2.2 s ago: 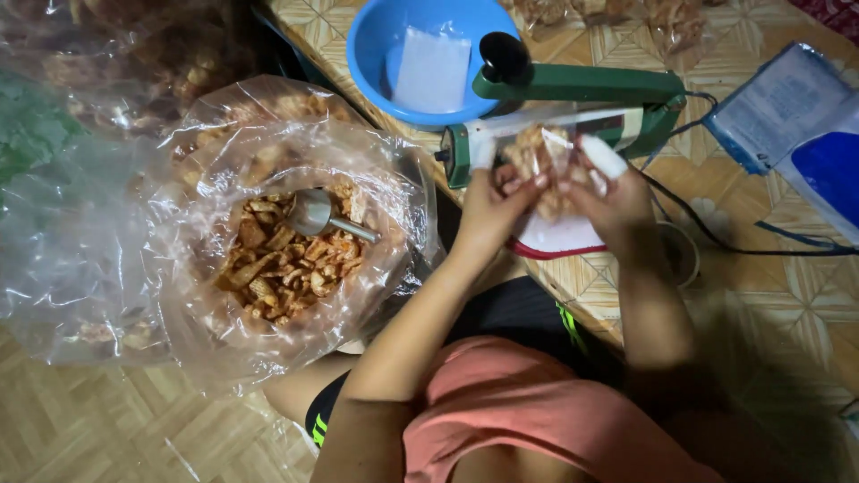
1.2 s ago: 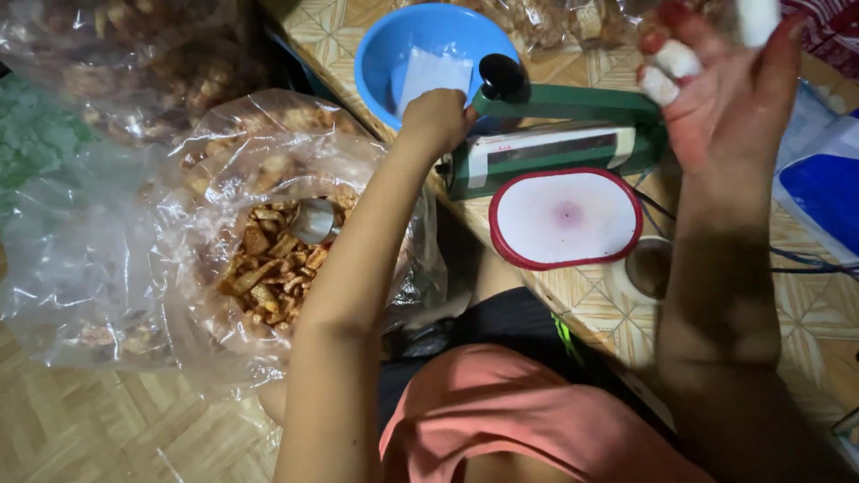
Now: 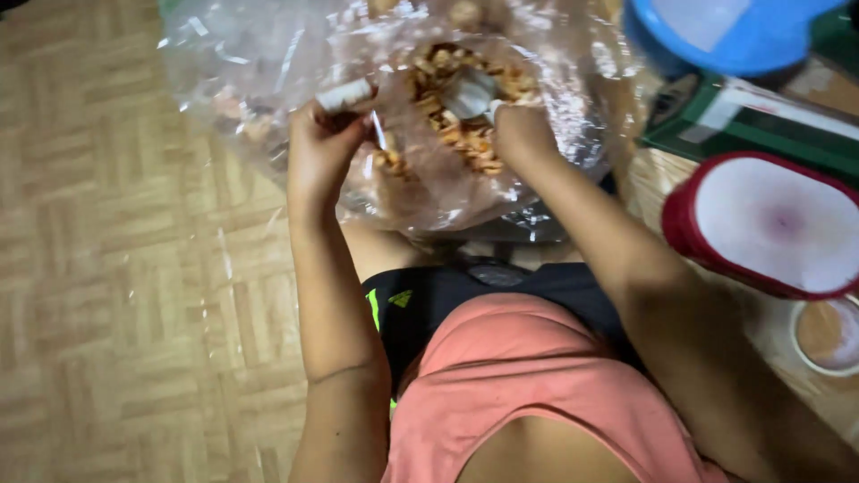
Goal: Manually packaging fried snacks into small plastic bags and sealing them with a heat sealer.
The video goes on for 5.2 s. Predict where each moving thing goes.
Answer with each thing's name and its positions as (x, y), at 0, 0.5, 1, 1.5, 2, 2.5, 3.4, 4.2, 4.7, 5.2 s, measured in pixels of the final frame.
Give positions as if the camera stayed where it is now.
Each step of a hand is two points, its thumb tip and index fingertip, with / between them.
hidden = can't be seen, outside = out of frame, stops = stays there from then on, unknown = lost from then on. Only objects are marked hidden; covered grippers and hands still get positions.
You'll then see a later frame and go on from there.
metal scoop: (474, 98) (427, 85) (463, 117) (438, 112) (447, 129) (438, 115) (503, 91) (477, 101) (484, 60) (463, 119)
small clear snack bag: (376, 141) (343, 179) (382, 202) (355, 175) (345, 165) (333, 146) (438, 121) (449, 128) (415, 126) (440, 100)
left hand: (369, 123)/(365, 92) (325, 175)/(315, 147) (329, 178)/(328, 158) (321, 176)/(322, 152) (305, 156)/(312, 137) (310, 155)/(302, 109) (438, 122)/(426, 109) (440, 126)/(440, 126) (406, 85)/(404, 99) (391, 51)/(399, 52)
right hand: (508, 134)/(506, 130) (493, 79)/(498, 74) (515, 119)/(511, 115) (481, 125)/(481, 113) (478, 111)/(484, 126) (479, 125)/(476, 118) (558, 127)/(579, 116) (531, 102)/(541, 92) (553, 75)/(577, 73) (508, 74)/(511, 49)

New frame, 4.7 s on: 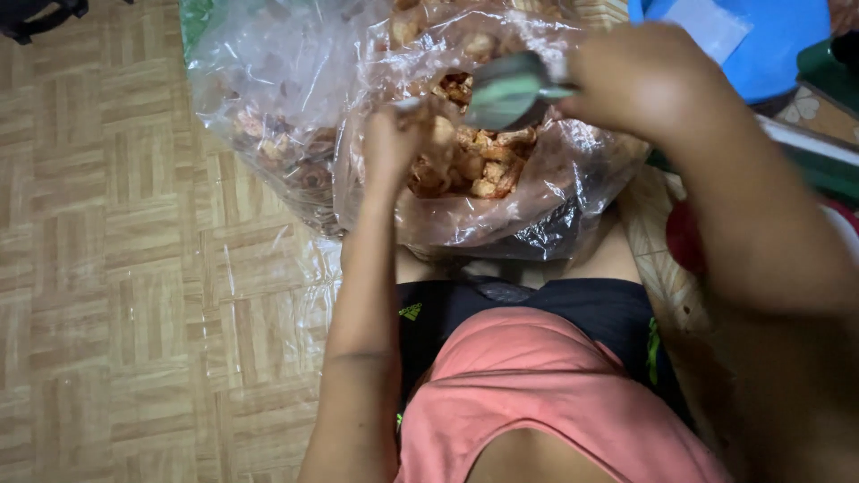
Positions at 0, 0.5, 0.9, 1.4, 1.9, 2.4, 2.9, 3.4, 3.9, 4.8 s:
metal scoop: (513, 94) (494, 142) stops
small clear snack bag: (436, 150) (463, 128) (504, 118) (488, 128) (466, 159) (462, 164) (452, 147) (454, 151) (451, 153) (483, 128)
left hand: (430, 111)/(426, 124) (419, 80)/(427, 81) (515, 64)/(513, 43) (473, 168)/(461, 136) (452, 184)/(446, 155) (448, 155)/(443, 143) (441, 163)/(428, 137) (443, 166)/(433, 147) (452, 171)/(446, 147) (460, 177)/(461, 126)
right hand: (577, 107)/(600, 106) (531, 105)/(534, 80) (532, 105)/(544, 72) (575, 77)/(570, 29) (514, 156)/(495, 111) (506, 163)/(491, 122) (504, 149)/(504, 104) (499, 166)/(501, 113) (498, 171)/(499, 125) (549, 93)/(589, 24)

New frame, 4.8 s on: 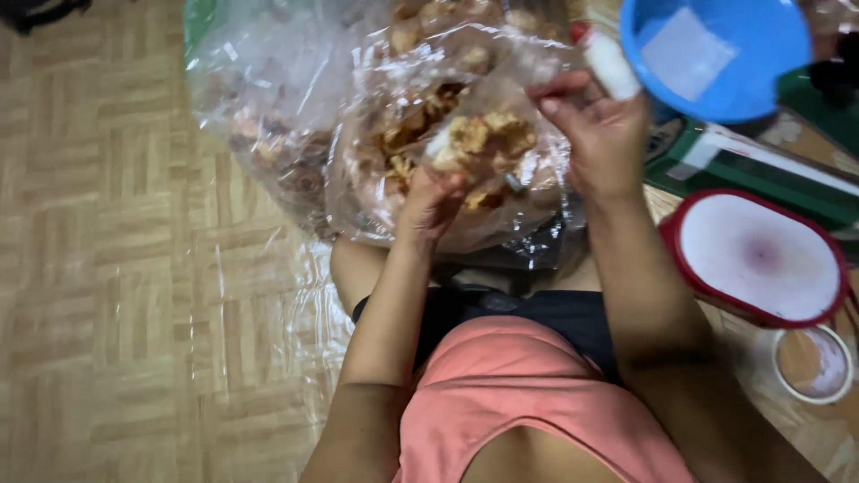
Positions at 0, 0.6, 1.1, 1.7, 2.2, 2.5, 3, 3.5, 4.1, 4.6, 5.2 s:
green heat sealer: (765, 150) (765, 150) (765, 150) (765, 150) (765, 150) (765, 150) (765, 150) (765, 150) (764, 193) (770, 199) (779, 211)
small clear snack bag: (486, 137) (771, 173) outside (835, 247) (824, 262) (814, 219) (710, 168) (759, 225) (760, 216) (774, 223) (779, 229)
left hand: (461, 183)/(462, 137) (756, 213)/(769, 121) (848, 261)/outside outside (852, 218)/outside (775, 139)/(782, 90) (631, 116)/(635, 77) (723, 141)/(738, 110) (769, 89)/(765, 81) outside/(795, 70) outside/(814, 75)
right hand: (550, 105)/(588, 45) (806, 225)/(804, 206) (802, 254)/(792, 226) outside outside outside (744, 72)/(688, 51) (833, 137)/(809, 124) (818, 135)/(810, 116) outside (793, 256)/(807, 205)

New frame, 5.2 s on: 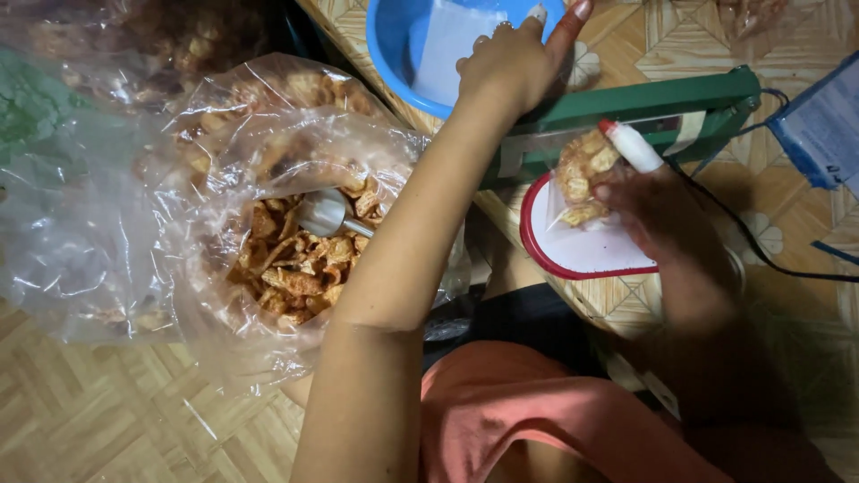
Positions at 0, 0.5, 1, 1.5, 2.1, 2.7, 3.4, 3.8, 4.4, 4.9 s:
metal scoop: (329, 215) (329, 215) (329, 215) (329, 215) (329, 215) (312, 208) (276, 198) (276, 230) (286, 221) (333, 197)
green heat sealer: (611, 123) (604, 121) (547, 105) stops
small clear snack bag: (585, 177) (578, 189) (702, 72) (593, 229) hidden hidden hidden hidden hidden hidden
small clear snack bag: hidden hidden hidden hidden hidden (227, 203) (221, 309) (204, 329) (182, 302) (232, 240)
left hand: (583, 13)/(544, 28) (584, 9)/(544, 49) (496, 16)/(483, 21) (498, 75)/(458, 110) (459, 102)/(483, 78) (208, 200)/(188, 193) (214, 320)/(197, 314) (154, 349)/(159, 324) (170, 309)/(108, 283) (199, 235)/(192, 230)
right hand: (606, 196)/(602, 137) (599, 212)/(606, 195) (810, 114)/(760, 42) (720, 222)/(630, 205) (695, 127)/(713, 58) (379, 222)/(372, 209) (320, 193)/(322, 190) (318, 226)/(318, 218) (345, 237)/(333, 219) (382, 220)/(375, 199)

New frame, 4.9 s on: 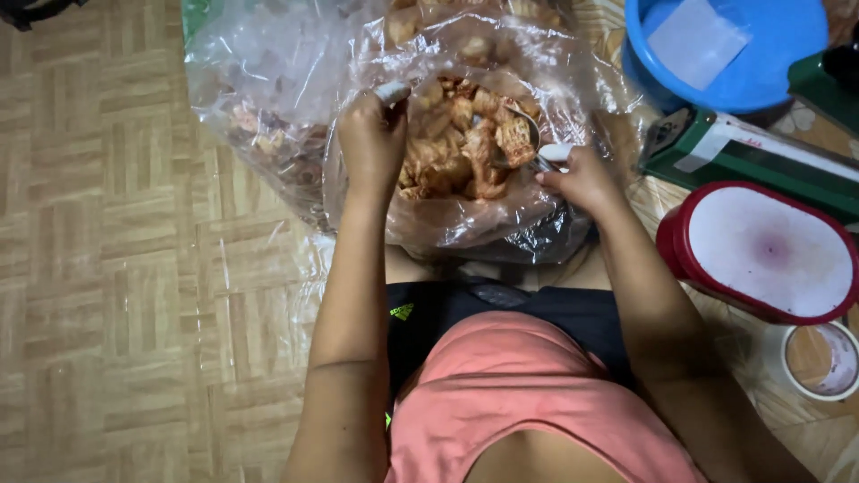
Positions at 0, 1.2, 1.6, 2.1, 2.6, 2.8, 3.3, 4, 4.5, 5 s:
metal scoop: (513, 137) (509, 128) (507, 136) (536, 136) (512, 130) (506, 117) (504, 101) (485, 140) stops
small clear snack bag: (423, 127) (450, 136) (449, 141) (475, 145) (466, 150) (470, 148) (469, 140) (464, 146) (516, 135) (545, 144)
left hand: (400, 107)/(397, 100) (443, 115)/(441, 96) (438, 138)/(438, 114) (459, 132)/(464, 131) (466, 139)/(458, 135) (457, 141)/(455, 138) (454, 135)/(452, 131) (470, 138)/(460, 135) (460, 107)/(447, 82) (509, 175)/(487, 104)
right hand: (542, 183)/(545, 160) (547, 191)/(556, 160) (551, 200)/(561, 163) (605, 181)/(599, 150) (587, 147)/(606, 139) (571, 128)/(582, 122) (548, 96)/(548, 90) (489, 144)/(493, 117) (567, 134)/(587, 91) (604, 169)/(629, 122)

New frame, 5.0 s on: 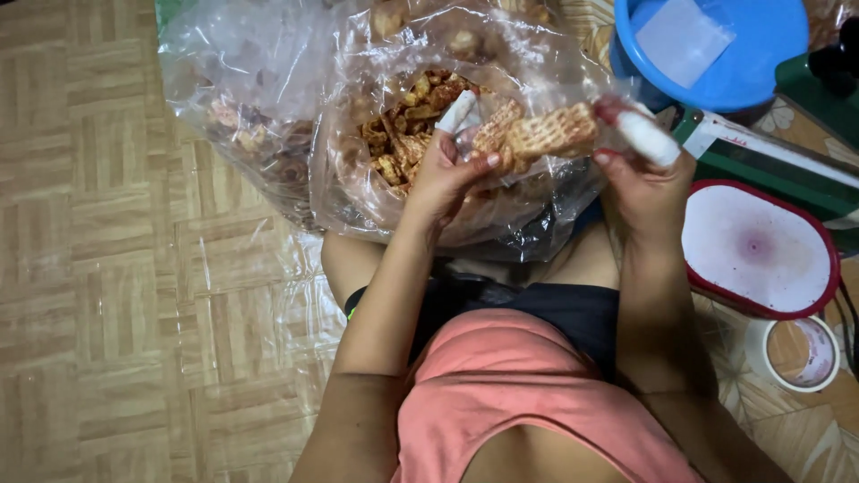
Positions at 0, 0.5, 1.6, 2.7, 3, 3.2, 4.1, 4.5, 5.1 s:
small clear snack bag: (534, 134) (541, 154) (546, 152) (626, 147) (682, 169) (744, 180) outside (848, 212) (700, 170)
left hand: (498, 165)/(476, 96) (498, 165)/(495, 117) (509, 172)/(490, 106) (587, 199)/(574, 124) (670, 219)/(679, 147) (723, 256)/(744, 157) outside (851, 162)/outside (623, 102)/(627, 65)
right hand: (591, 158)/(615, 111) (653, 167)/(643, 123) (612, 150)/(650, 102) (690, 150)/(701, 75) (804, 162)/outside (803, 238)/(788, 240) outside outside (760, 60)/(705, 30)

